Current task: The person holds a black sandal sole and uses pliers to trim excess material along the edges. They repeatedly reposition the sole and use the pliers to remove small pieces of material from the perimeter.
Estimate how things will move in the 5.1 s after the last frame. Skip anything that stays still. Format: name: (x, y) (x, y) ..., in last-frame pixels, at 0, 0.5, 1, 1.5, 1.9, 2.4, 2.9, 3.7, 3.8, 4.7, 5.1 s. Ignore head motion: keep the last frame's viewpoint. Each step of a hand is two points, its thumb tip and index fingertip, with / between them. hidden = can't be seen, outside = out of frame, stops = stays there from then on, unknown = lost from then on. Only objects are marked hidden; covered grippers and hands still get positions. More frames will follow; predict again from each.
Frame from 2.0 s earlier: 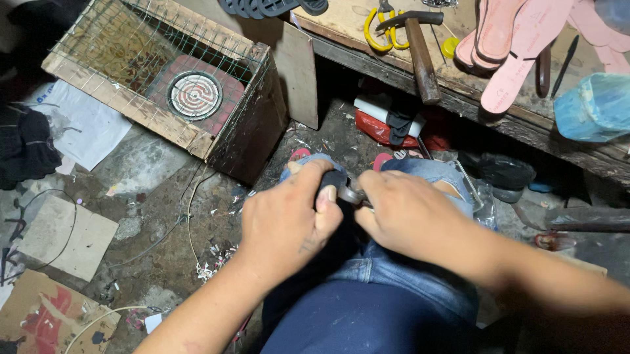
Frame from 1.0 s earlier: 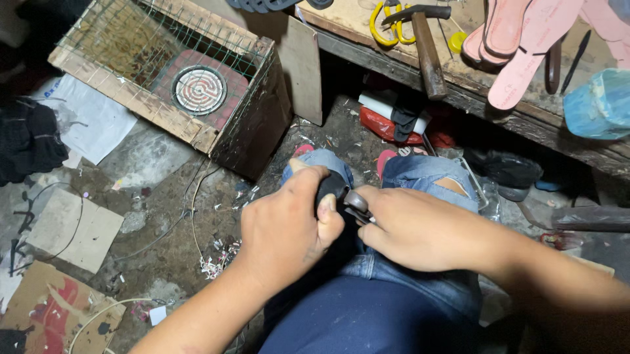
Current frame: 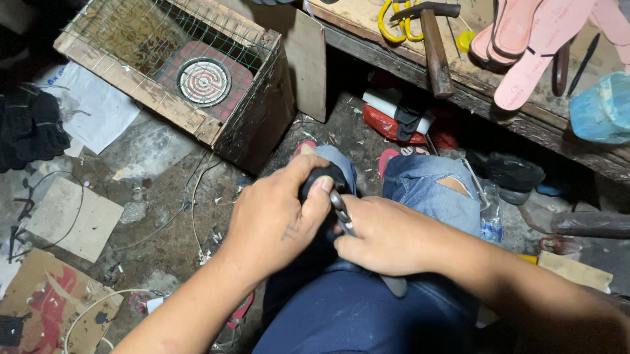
black shoe on a wooden last: (323, 180) (333, 184) (328, 180) (332, 181) (331, 181) (325, 185) (323, 176) (316, 164) (319, 164) (351, 179) (346, 179)
metal pliers with grey handles: (351, 231) (368, 237) (351, 237) (359, 238) (355, 224) (339, 251) (349, 238) (350, 171) (359, 169) (363, 235) (356, 229)
left hand: (326, 184)/(320, 167) (336, 206)/(321, 174) (333, 199)/(339, 165) (325, 196)/(319, 171) (331, 200)/(320, 170) (322, 196)/(316, 178) (316, 184)/(309, 166) (307, 173)/(293, 157) (312, 174)/(299, 155) (320, 195)/(319, 173) (315, 181)/(312, 163)
right hand: (353, 242)/(355, 232) (363, 248)/(349, 235) (348, 251)/(360, 230) (337, 250)/(330, 239) (335, 219)/(349, 212) (332, 259)/(335, 244) (346, 230)/(330, 234) (332, 173)/(337, 163) (339, 175)/(344, 162) (365, 232)/(335, 220) (342, 225)/(331, 208)

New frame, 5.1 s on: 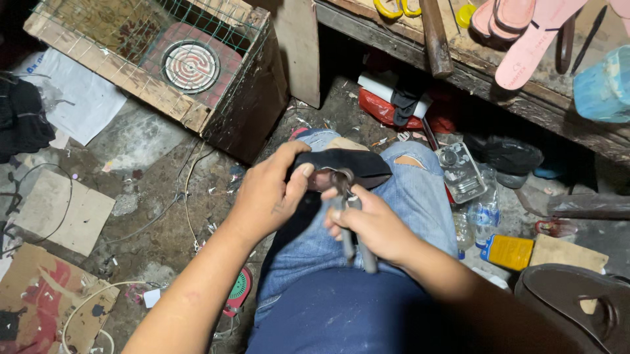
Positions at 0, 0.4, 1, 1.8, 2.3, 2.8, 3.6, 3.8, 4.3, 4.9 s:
black shoe on a wooden last: (342, 165) (352, 174) (353, 171) (353, 179) (350, 177) (348, 178) (344, 175) (346, 174) (347, 177) (334, 165)
metal pliers with grey handles: (352, 216) (368, 228) (359, 209) (361, 231) (352, 220) (345, 220) (334, 214) (339, 215) (343, 221) (330, 218)
left hand: (308, 168)/(306, 149) (335, 197)/(330, 168) (338, 183)/(337, 155) (335, 205)/(338, 182) (325, 199)/(324, 175) (329, 200)/(323, 176) (320, 195)/(308, 176) (320, 195)/(306, 182) (323, 209)/(307, 191) (302, 203)/(297, 189)
right hand: (338, 213)/(327, 196) (356, 236)/(350, 220) (351, 208)/(358, 192) (359, 242)/(373, 230) (354, 231)/(364, 216) (347, 238)/(356, 224) (344, 233)/(346, 219) (347, 228)/(350, 214) (351, 242)/(359, 230) (345, 223)/(341, 213)

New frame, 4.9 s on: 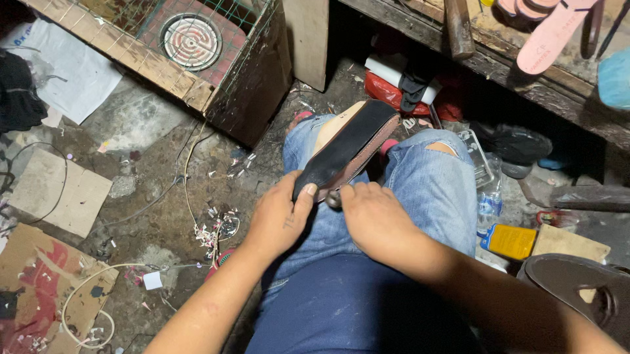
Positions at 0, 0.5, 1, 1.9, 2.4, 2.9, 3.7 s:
metal pliers with grey handles: (342, 204) (346, 204) (345, 199) (344, 200) (343, 197) (342, 193) (424, 239)
left hand: (311, 189)/(306, 174) (321, 200)/(308, 175) (321, 188)/(308, 161) (325, 189)/(301, 153) (325, 182)/(301, 147) (323, 173)/(303, 144) (329, 208)/(317, 154)
right hand: (354, 209)/(349, 199) (353, 209)/(353, 199) (349, 216)/(356, 200) (345, 208)/(352, 197) (342, 204)/(350, 196) (338, 197)/(347, 195) (436, 121)/(468, 82)

